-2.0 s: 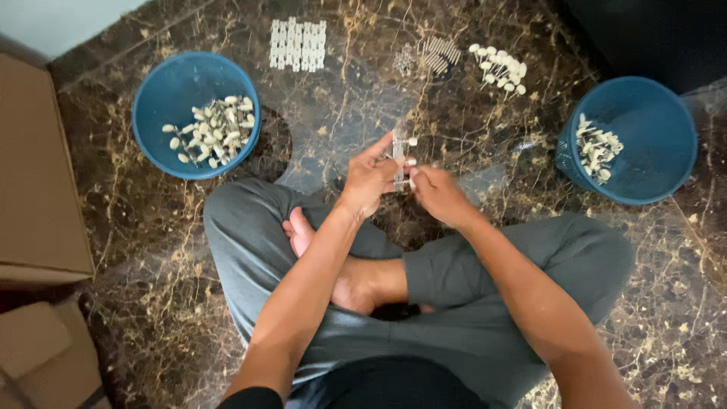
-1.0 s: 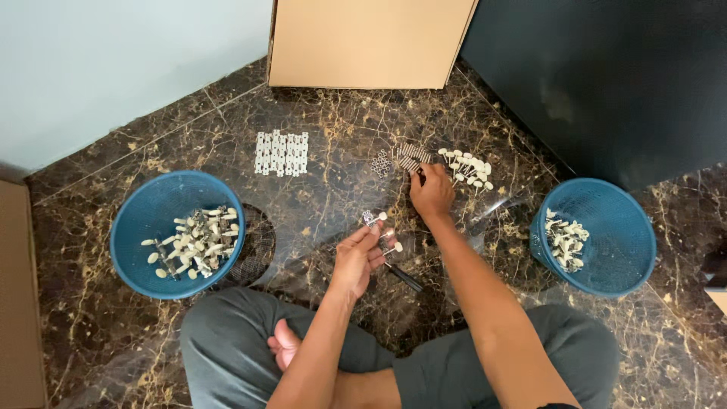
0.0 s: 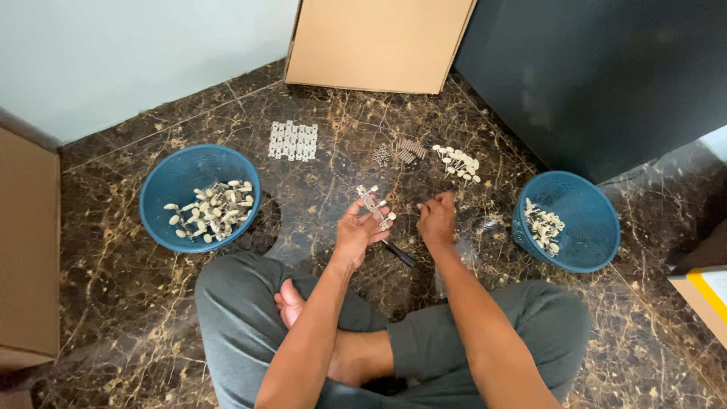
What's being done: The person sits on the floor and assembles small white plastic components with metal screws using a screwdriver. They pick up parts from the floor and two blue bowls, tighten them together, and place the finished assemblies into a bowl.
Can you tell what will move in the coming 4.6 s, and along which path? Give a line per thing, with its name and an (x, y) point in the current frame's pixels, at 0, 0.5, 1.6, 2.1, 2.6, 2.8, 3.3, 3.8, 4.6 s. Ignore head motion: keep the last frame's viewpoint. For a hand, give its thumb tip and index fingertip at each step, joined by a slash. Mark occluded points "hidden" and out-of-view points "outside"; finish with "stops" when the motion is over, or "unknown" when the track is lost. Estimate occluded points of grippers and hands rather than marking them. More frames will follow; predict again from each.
metal tuner plate with three white pegs: (375, 207) (370, 206) (374, 209) (371, 208) (355, 202) (354, 199) (355, 196) (358, 196) (369, 197)
left hand: (379, 214)/(373, 197) (375, 213)/(367, 203) (378, 214)/(378, 201) (375, 215)/(372, 204) (360, 207)/(350, 202) (357, 206)/(348, 200) (358, 201)/(348, 197) (357, 206)/(348, 196) (372, 213)/(365, 201)
right hand: (421, 201)/(427, 208) (422, 212)/(426, 215) (382, 220)/(378, 211) (383, 221)/(379, 212) (401, 193)/(400, 188) (391, 176)/(389, 167) (383, 178)/(383, 179) (384, 189)/(384, 190) (381, 212)/(380, 208)

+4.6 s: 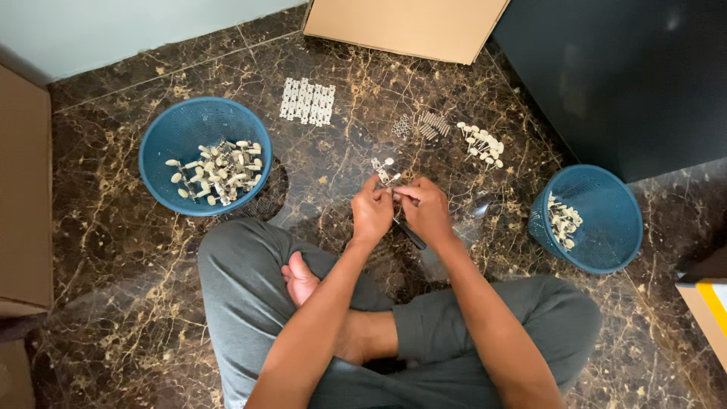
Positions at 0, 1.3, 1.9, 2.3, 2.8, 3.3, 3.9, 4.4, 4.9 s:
black-handled screwdriver: (409, 233) (409, 233) (409, 233) (403, 231) (428, 197) (415, 202) stops
left hand: (388, 195)/(381, 181) (386, 193)/(380, 181) (383, 193)/(375, 181) (378, 190)/(366, 179) (371, 191)/(365, 179) (373, 191)/(363, 180) (372, 190)/(362, 178) (377, 190)/(369, 174) (378, 193)/(369, 176)
right hand: (398, 195)/(397, 190) (396, 197)/(397, 192) (425, 184)/(419, 179) (402, 238)/(407, 222) (434, 207)/(430, 194) (416, 208)/(415, 199) (414, 208)/(413, 199) (414, 209)/(413, 199) (404, 209)/(412, 200)

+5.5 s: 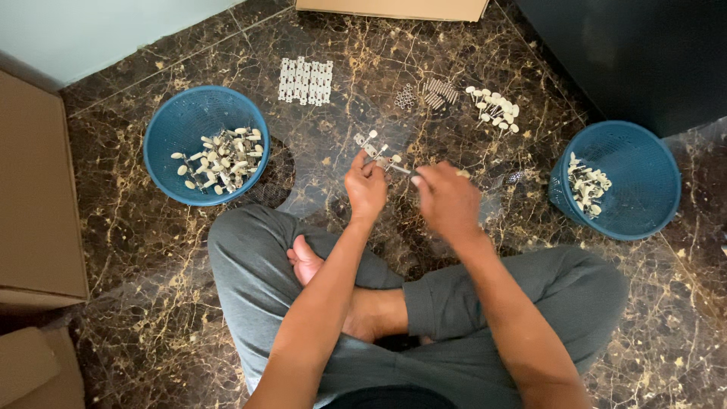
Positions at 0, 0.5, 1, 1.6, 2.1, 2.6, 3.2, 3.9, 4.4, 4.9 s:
metal tuner plate with three white pegs: (376, 152) (330, 141) (336, 139) (385, 158) stops
black-handled screwdriver: (417, 176) (410, 148) (379, 155) (434, 164) (419, 168) (421, 166) (417, 164) (416, 168) (417, 167) (426, 163)
left hand: (376, 166)/(365, 151) (330, 156)/(314, 147) (338, 153)/(323, 144) (380, 171)/(371, 159) (385, 178)/(376, 164) (384, 176)/(380, 162) (389, 175)/(380, 159) (388, 175)/(380, 160) (387, 177)/(381, 164) (382, 174)/(374, 161)
right hand: (415, 180)/(417, 175) (406, 159)/(411, 150) (380, 152)/(384, 153) (415, 165)/(410, 162) (404, 169)/(400, 166) (400, 174)/(402, 168) (403, 170)/(405, 169) (400, 178)/(401, 174) (399, 176)/(401, 169) (409, 170)/(410, 162)

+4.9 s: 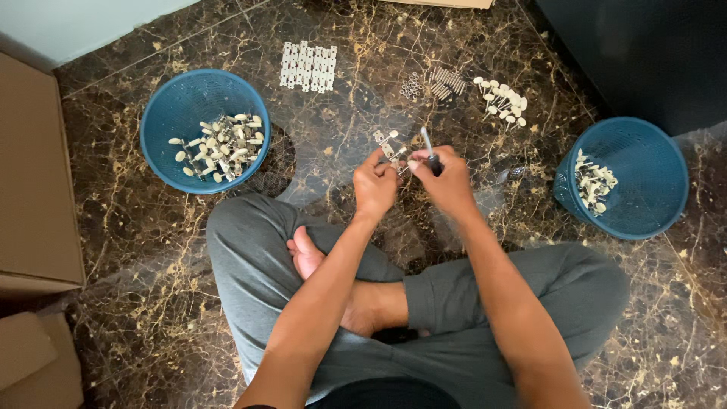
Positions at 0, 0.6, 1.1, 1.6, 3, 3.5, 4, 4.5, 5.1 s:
black-handled screwdriver: (433, 157) (430, 170) (427, 170) (425, 171) (413, 176) stops
right hand: (414, 164)/(415, 155) (438, 176)/(430, 168) (433, 178)/(424, 168) (432, 176)/(424, 170) (424, 185)/(429, 185) (413, 185)/(426, 175) (425, 185)/(430, 184) (416, 184)/(426, 180) (415, 186)/(422, 178)

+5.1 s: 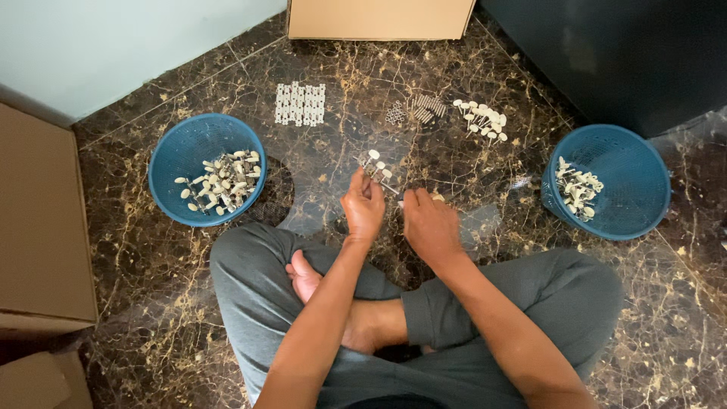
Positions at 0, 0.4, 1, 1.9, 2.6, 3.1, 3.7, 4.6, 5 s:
metal tuner plate with three white pegs: (374, 166) (376, 169) (370, 168) (394, 190) (577, 137) (568, 170) hidden hidden hidden
black-handled screwdriver: (403, 198) (399, 202) (403, 201) (415, 203) (409, 222) stops
bare metal tuner plate: hidden hidden hidden hidden hidden hidden (314, 111) (375, 192) (382, 201)
left hand: (371, 185)/(363, 171) (374, 184)/(370, 173) (372, 180)/(369, 173) (390, 197)/(386, 184) (381, 194)/(382, 188) (370, 190)/(376, 195) (328, 194)/(327, 190) (381, 187)/(389, 181) (389, 196)/(392, 193)
right hand: (404, 206)/(410, 197) (401, 207)/(407, 204) (404, 205)/(406, 198) (411, 214)/(406, 193) (579, 164)/(574, 157) (582, 159)/(582, 163) (325, 124)/(318, 108) (390, 220)/(390, 219) (474, 156)/(468, 156)

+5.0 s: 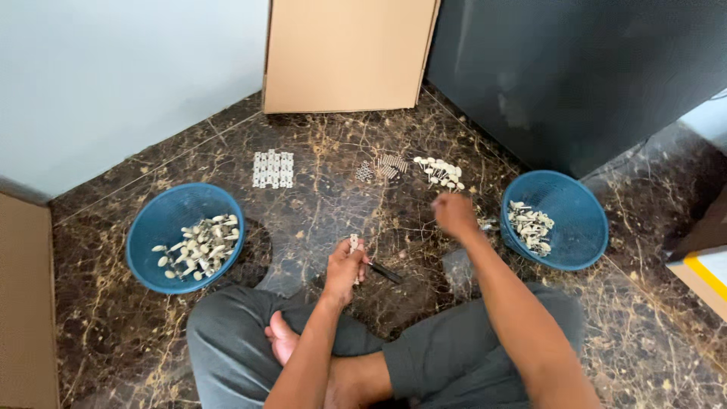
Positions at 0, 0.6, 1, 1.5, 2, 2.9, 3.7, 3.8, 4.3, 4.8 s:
bare metal tuner plate: (354, 252) (360, 244) (369, 244) (364, 248) (376, 237) (374, 244) (365, 244) (364, 244) (365, 242) (361, 236)
tuning peg with white knob: hidden (452, 193) (432, 223) (424, 231) (386, 237) (380, 247) (374, 250) (371, 250) (372, 246) (369, 240)
left hand: (361, 247)/(364, 244) (366, 242)/(369, 239) (371, 244)/(374, 235) (363, 239)/(371, 233) (373, 238)/(379, 240) (370, 247)/(376, 252) (359, 243)/(367, 254) (359, 243)/(366, 253) (361, 245)/(368, 255) (355, 235)/(366, 249)
right hand: (435, 204)/(430, 205) (446, 207)/(447, 199) (435, 222)/(426, 213) (426, 236)/(428, 232) (392, 236)/(388, 227) (381, 244)/(379, 245) (373, 253)/(371, 248) (376, 252)/(375, 251) (374, 249)/(379, 244) (380, 222)/(376, 239)

